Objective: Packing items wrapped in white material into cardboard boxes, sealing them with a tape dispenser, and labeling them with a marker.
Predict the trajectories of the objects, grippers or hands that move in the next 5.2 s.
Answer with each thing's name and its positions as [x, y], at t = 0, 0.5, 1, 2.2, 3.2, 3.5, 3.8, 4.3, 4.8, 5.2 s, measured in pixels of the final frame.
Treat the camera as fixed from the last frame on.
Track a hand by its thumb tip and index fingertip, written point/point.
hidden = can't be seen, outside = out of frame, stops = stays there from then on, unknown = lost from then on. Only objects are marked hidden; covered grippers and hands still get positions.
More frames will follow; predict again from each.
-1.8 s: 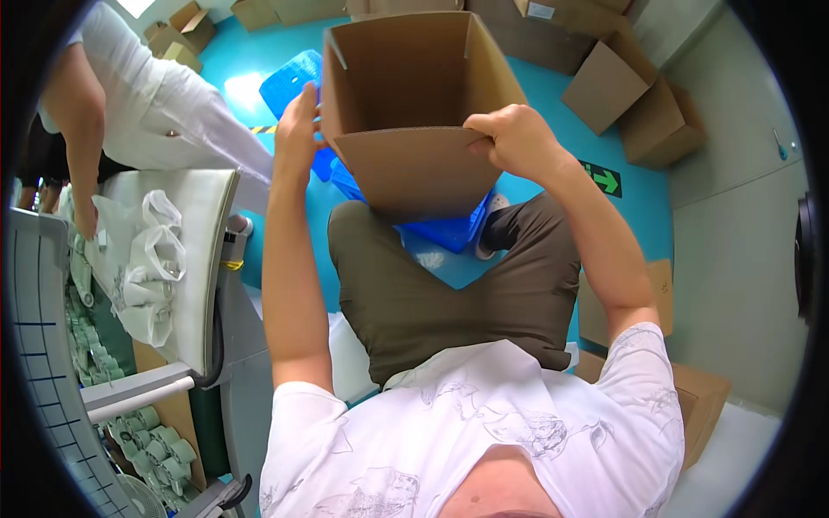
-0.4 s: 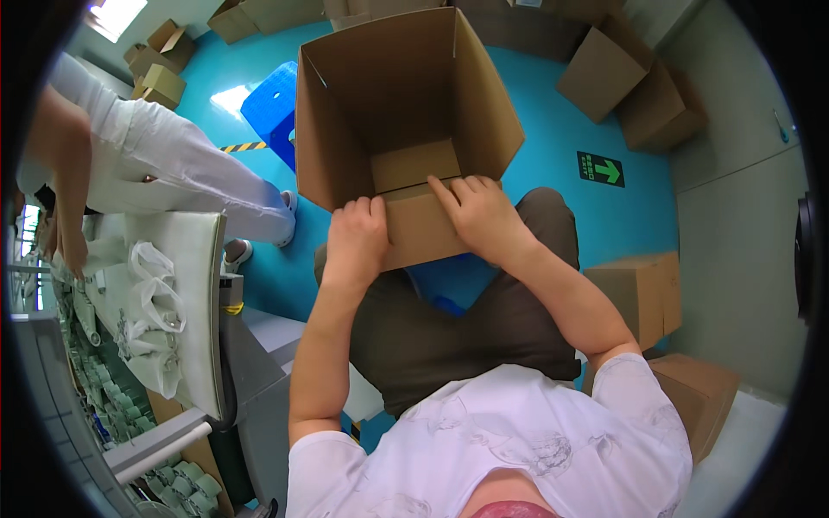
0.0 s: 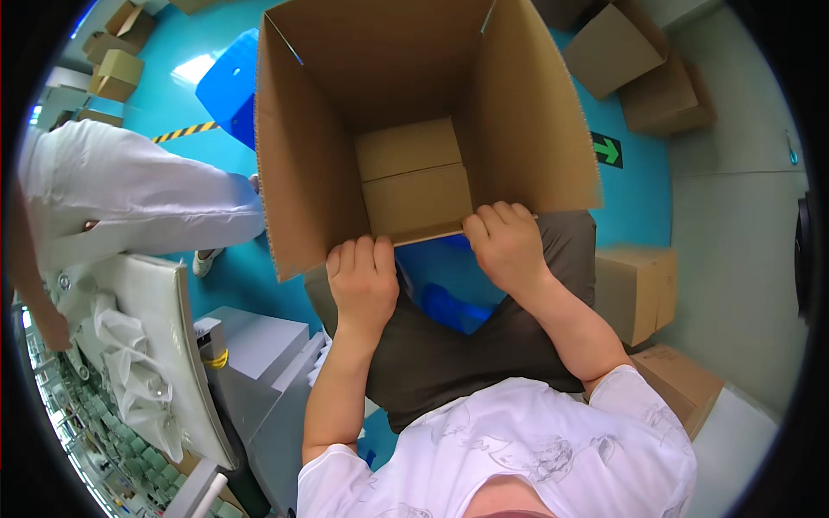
open cardboard box: [412, 136] [411, 157] [406, 132] [399, 131] [425, 136] [422, 147] [421, 154] stops
white wrapped item: [119, 329] [119, 329] [119, 329] [119, 329] [119, 329] [119, 329] [112, 316] [103, 299] [296, 286] [390, 271]
left hand: [383, 252]/[382, 240] [381, 256]/[383, 243] [380, 242]/[379, 234] [234, 123]/[228, 127] [361, 185]/[366, 197] [277, 183]/[286, 198] [107, 279]/[112, 297] [126, 292]/[114, 295] [277, 356]/[288, 317] [374, 320]/[397, 289]
right hand: [478, 233]/[479, 229] [483, 239]/[477, 229] [553, 116]/[585, 79] [507, 216]/[493, 154] [528, 207]/[525, 185] [544, 216]/[540, 192] [545, 222]/[537, 186] [544, 248]/[533, 190] [363, 263]/[341, 235] [394, 269]/[385, 221]

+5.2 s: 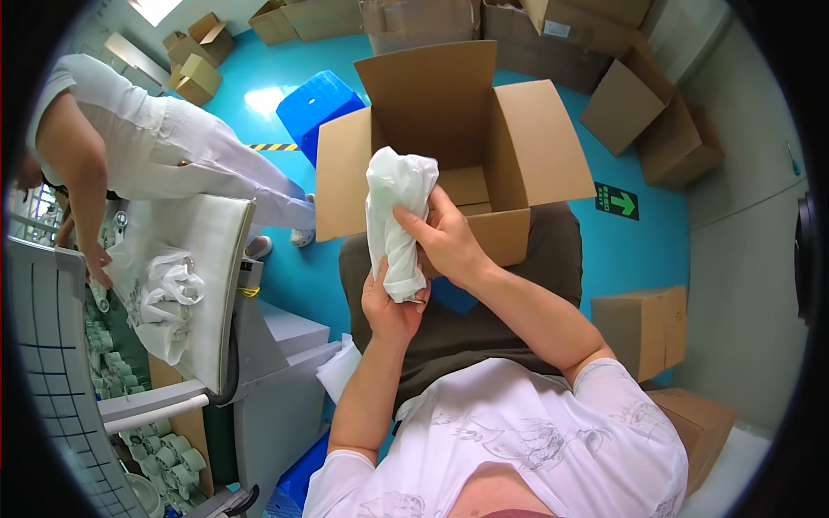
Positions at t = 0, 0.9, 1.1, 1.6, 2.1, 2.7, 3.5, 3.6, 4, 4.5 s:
white wrapped item: [398, 220] [422, 155] [417, 178] [424, 189] [409, 185] stops
white wrapped item: [175, 275] [175, 275] [175, 275] [175, 275] [175, 275] [165, 274] [155, 215] [161, 203] [326, 246] [402, 247]
left hand: [381, 258]/[402, 242] [264, 210]/[262, 200] [229, 216]/[228, 213] [234, 225]/[234, 221] [236, 210]/[236, 213] [189, 243]/[188, 244] [190, 217]/[192, 235] [200, 219]/[205, 237] [351, 275]/[346, 270] [419, 284]/[397, 277]
right hand: [399, 211]/[400, 189] [415, 155]/[422, 159] [408, 178]/[418, 180] [409, 203]/[427, 207] [445, 193]/[450, 189] [462, 251]/[455, 244] [370, 294]/[362, 292] [332, 272]/[322, 268] [325, 237]/[307, 253] [403, 248]/[395, 259]

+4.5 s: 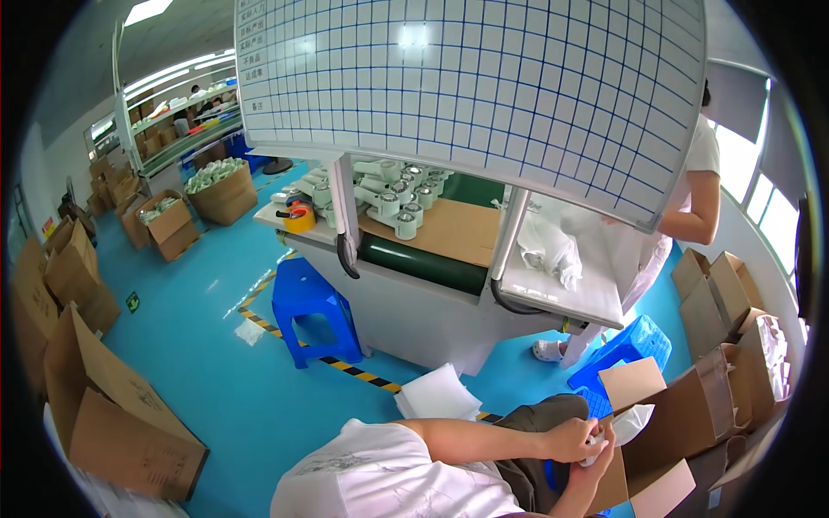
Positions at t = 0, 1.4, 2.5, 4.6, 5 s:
white wrapped item: [622, 429] [595, 456] [576, 470] [606, 444] [614, 438]
left hand: [601, 443]/[595, 431] [614, 403]/[618, 403] [611, 307]/[616, 306] [613, 314]/[615, 309] [594, 250]/[584, 247]
right hand: [614, 430]/[601, 428] [591, 471]/[589, 467] [596, 466]/[594, 467] [608, 449]/[609, 453] [627, 454]/[623, 454]

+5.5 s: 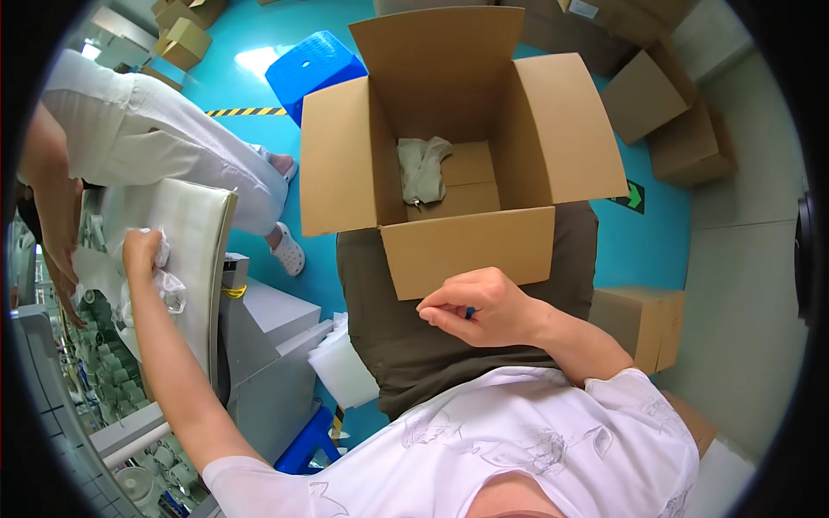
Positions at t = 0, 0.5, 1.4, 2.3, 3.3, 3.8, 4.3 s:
white wrapped item: [153, 249] [168, 217] [451, 156] [464, 170] [445, 170] stops
white wrapped item: hidden hidden [162, 285] [162, 285] [140, 253] [192, 208] [410, 224]
left hand: [152, 235]/[151, 247] [146, 244]/[157, 224] [221, 178]/[201, 164] [228, 192]/[216, 189] [162, 234]/[145, 245] [180, 232]/[179, 197] [365, 194]/[417, 192]
right hand: [430, 315]/[433, 312] [425, 298]/[414, 295] [455, 160]/[451, 151] [455, 181]/[445, 164] [463, 245]/[463, 227] [467, 233]/[453, 214] [431, 197]/[412, 167]

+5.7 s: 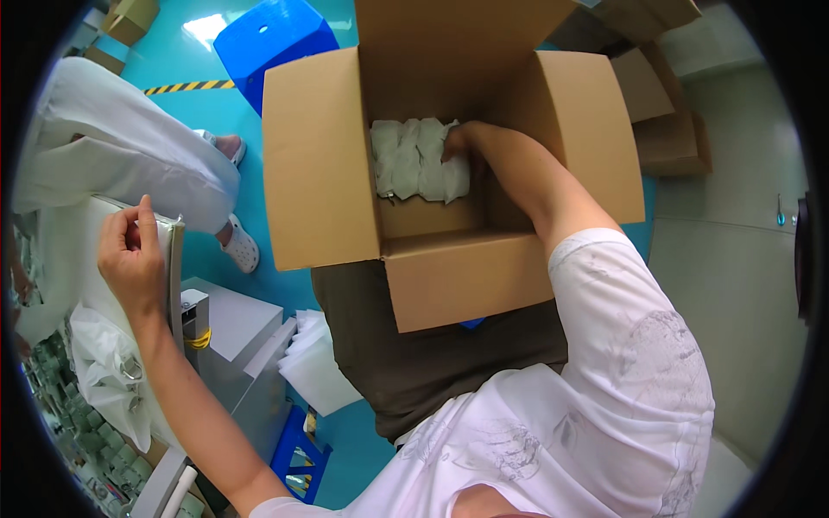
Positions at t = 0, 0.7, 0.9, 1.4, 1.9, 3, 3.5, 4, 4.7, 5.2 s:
white wrapped item: [104, 339] [104, 339] [104, 339] [93, 349] [128, 366] [449, 151] [479, 142] [474, 149] [461, 147] [475, 152]
left hand: [147, 192]/[145, 209] [215, 333]/[219, 339] [215, 375]/[217, 375] [112, 312]/[103, 334] [133, 388]/[116, 369] [456, 176]/[415, 137] [165, 189]/[144, 172] [168, 189]/[163, 205] [165, 190]/[161, 207] [172, 183]/[166, 204]
right hand: [448, 159]/[451, 149] [500, 268]/[508, 225] [489, 261]/[490, 222] [493, 261]/[495, 224] [499, 268]/[504, 230] [430, 145]/[424, 159] [467, 146]/[475, 139] [471, 170]/[476, 163] [449, 157]/[465, 151] [470, 174]/[475, 170]

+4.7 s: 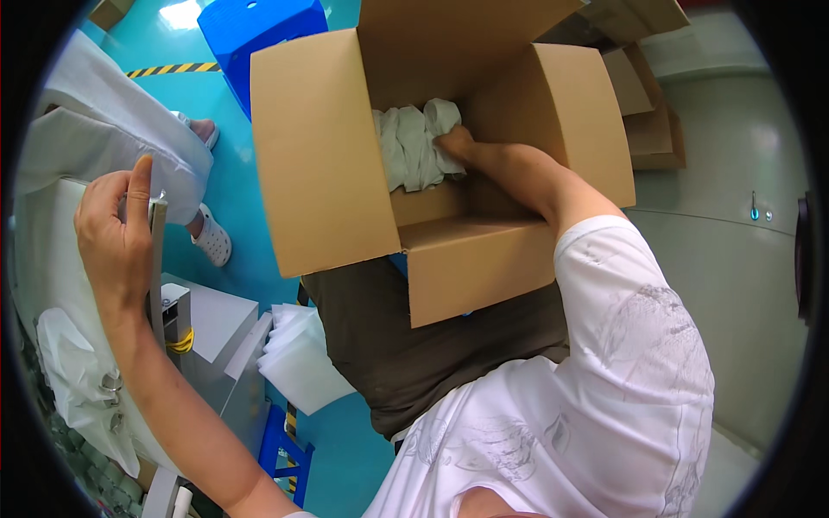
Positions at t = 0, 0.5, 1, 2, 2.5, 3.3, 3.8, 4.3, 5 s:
open cardboard box: [447, 149] [447, 149] [447, 149] [447, 149] [464, 136] [457, 156] [465, 160] [474, 160] [560, 180]
white wrapped item: [446, 132] [458, 138] [456, 137] [430, 160] [478, 166] [478, 166] [478, 166] [478, 166] hidden
white wrapped item: [71, 352] [71, 352] [71, 352] [71, 352] [71, 352] [71, 352] [71, 335] [68, 327] [492, 326]
left hand: [145, 159]/[137, 183] [153, 152]/[143, 180] [149, 158]/[142, 176] [131, 183]/[128, 200] [132, 167]/[129, 185] [108, 205]/[106, 205] [64, 325]/[58, 351] [76, 340]/[57, 331] [453, 337]/[489, 267]
right hand: [434, 142]/[449, 136] [453, 159]/[458, 156] [444, 157]/[452, 155] [412, 154]/[419, 152] [476, 254]/[479, 237] [468, 270]/[474, 268] [474, 268]/[487, 263] [471, 265]/[482, 265] [510, 290]/[496, 234]

